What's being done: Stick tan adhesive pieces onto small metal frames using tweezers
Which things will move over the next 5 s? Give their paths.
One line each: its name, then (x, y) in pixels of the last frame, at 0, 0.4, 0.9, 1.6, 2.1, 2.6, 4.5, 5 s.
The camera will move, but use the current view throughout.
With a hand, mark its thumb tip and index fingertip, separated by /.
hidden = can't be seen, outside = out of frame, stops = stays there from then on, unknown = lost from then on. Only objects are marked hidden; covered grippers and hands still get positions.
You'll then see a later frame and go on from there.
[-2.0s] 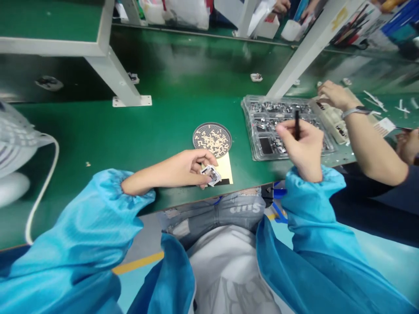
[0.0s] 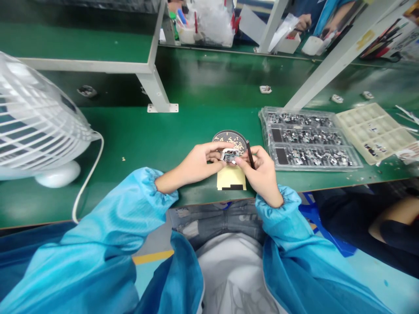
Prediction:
black tweezers: (250, 155) (251, 153) (249, 154) (250, 156) (249, 157) (249, 163) (272, 165) (260, 174)
small white frame housing: (230, 156) (231, 156) (232, 157) (233, 159) (232, 158) (228, 160) hidden (197, 96)
small white frame housing: (265, 89) (265, 89) (265, 89) (265, 89) (265, 89) (265, 89) (246, 88) (233, 126)
left hand: (229, 166)/(235, 148) (234, 162)/(236, 148) (235, 163)/(237, 150) (234, 162)/(236, 155) (231, 161)/(235, 155) (228, 162)/(234, 156) (246, 97)/(244, 84) (238, 120)/(231, 116)
right hand: (234, 158)/(244, 156) (234, 157)/(245, 156) (231, 160)/(238, 155) (229, 164)/(237, 159) (232, 164)/(236, 155) (235, 164)/(234, 161) (262, 167)/(254, 170) (246, 180)/(244, 177)

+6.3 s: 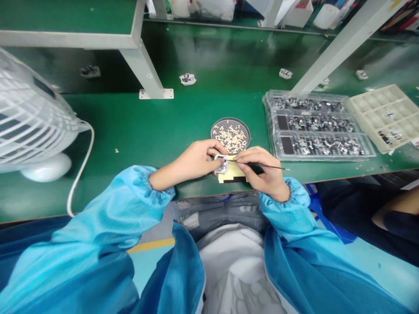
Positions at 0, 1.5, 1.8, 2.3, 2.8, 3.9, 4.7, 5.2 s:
black tweezers: (258, 165) (264, 159) (263, 157) (263, 162) hidden (308, 110) (251, 144) (252, 148)
small white frame housing: (221, 164) (223, 153) (223, 152) (223, 151) (214, 141) (221, 155) (222, 164) (227, 149)
left hand: (224, 164)/(226, 156) (224, 157)/(226, 145) (227, 154)/(226, 142) (229, 143)/(228, 141) (226, 149)/(222, 126) (230, 143)/(221, 152) (236, 156)/(224, 162) (223, 140)/(230, 140)
right hand: (239, 167)/(237, 164) (246, 164)/(248, 159) (243, 162)/(246, 155) (243, 165)/(246, 161) unknown

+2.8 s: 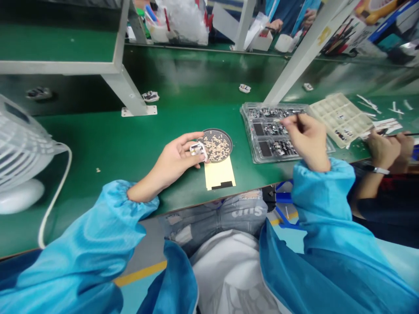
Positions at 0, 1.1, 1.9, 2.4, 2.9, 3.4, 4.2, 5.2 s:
black tweezers: hidden (278, 118) (233, 151) (234, 155) (232, 154) (233, 155) (232, 157) (232, 160)
small white frame housing: (198, 152) (201, 164) (207, 172) (212, 159) (213, 158) (213, 159) stops
left hand: (210, 158)/(205, 138) (213, 152)/(206, 161) (219, 163)/(210, 170) (207, 150)/(214, 149) (214, 165)/(217, 150) (215, 165)/(217, 150) (218, 170)/(220, 153) (217, 165)/(218, 157)

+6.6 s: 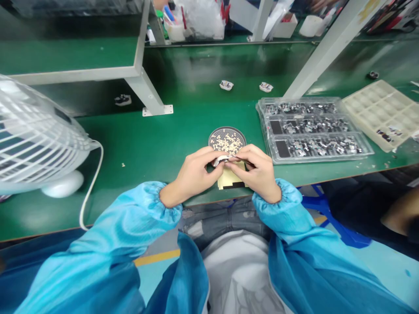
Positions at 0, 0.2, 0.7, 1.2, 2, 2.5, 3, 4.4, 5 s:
black tweezers: (245, 161) (244, 163) (244, 163) (245, 158) (279, 158) (256, 162) (251, 163) (269, 160) (268, 157)
small white frame housing: (222, 160) (221, 161) (221, 161) (217, 157) (201, 114) (191, 89) stops
small white frame housing: (226, 85) (226, 85) (226, 85) (226, 85) (226, 85) (227, 91) (226, 137) (236, 153) (236, 153)
left hand: (223, 163)/(229, 157) (221, 163)/(229, 157) (222, 163)/(228, 156) (216, 157)/(222, 152) (204, 87)/(199, 74) (223, 103)/(215, 87) (224, 142)/(224, 119) (229, 153)/(234, 145) (230, 153)/(234, 146)
right hand: (228, 164)/(230, 160) (228, 164)/(227, 161) (229, 164)/(227, 161) (232, 158)/(232, 156) (275, 150)/(258, 162) (243, 168)/(244, 165) (238, 171)/(242, 170) (252, 160)/(254, 159) (250, 157)/(251, 154)

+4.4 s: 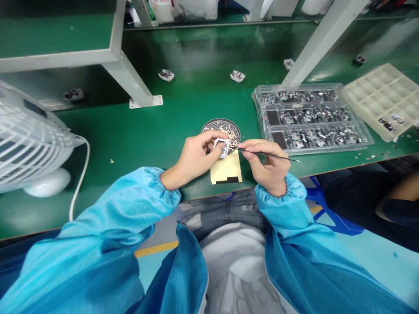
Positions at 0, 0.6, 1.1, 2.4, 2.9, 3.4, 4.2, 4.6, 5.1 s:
black tweezers: (263, 154) (262, 150) (261, 149) (304, 107) (253, 139) (247, 140) (254, 141) (247, 143) (252, 142)
small white frame housing: (222, 147) (222, 147) (222, 146) (218, 140) (215, 144) (222, 145) (227, 145) (229, 148) (231, 148)
small dark metal insert: hidden hidden hidden hidden (235, 148) (224, 149) (229, 145) (230, 147) (232, 147)
left hand: (222, 146)/(227, 138) (223, 146)/(228, 138) (224, 142)/(229, 135) (218, 130)/(220, 131) (226, 140)/(222, 133) (222, 139)/(228, 134) (231, 153)/(234, 134) (234, 156)/(236, 140) (233, 154)/(235, 141)
right hand: (245, 154)/(248, 152) (244, 150)/(245, 147) (243, 152)/(244, 147) (291, 121)/(295, 115) (233, 149)/(244, 145) (228, 150)/(233, 155) (231, 148)/(239, 148) (229, 152)/(235, 147) (229, 153)/(240, 150)

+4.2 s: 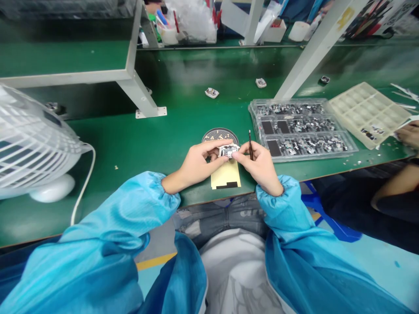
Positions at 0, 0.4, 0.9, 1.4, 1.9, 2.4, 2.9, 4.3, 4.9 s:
black tweezers: (251, 148) (245, 150) (250, 149) (251, 150) (246, 155) (242, 156) (240, 149) (241, 160) (268, 146)
small white frame housing: (228, 151) (230, 153) (231, 153) (230, 151) (224, 153) (221, 153) (191, 117) (166, 101) (166, 101)
small white frame housing: (211, 92) (211, 92) (211, 92) (211, 92) (211, 92) (211, 92) (211, 92) (214, 141) (217, 148)
left hand: (230, 159)/(233, 142) (234, 161)/(235, 147) (233, 160)/(234, 148) (229, 156)/(232, 146) (223, 154)/(232, 146) (222, 155)/(231, 146) (188, 119)/(188, 109) (222, 151)/(218, 130) (222, 158)/(223, 138)
right hand: (230, 155)/(238, 154) (229, 159)/(234, 154) (229, 159)/(239, 157) (228, 158)/(234, 153) (231, 155)/(231, 154) (229, 157)/(228, 156) (232, 152)/(230, 149) (232, 161)/(232, 165) (256, 147)/(251, 149)

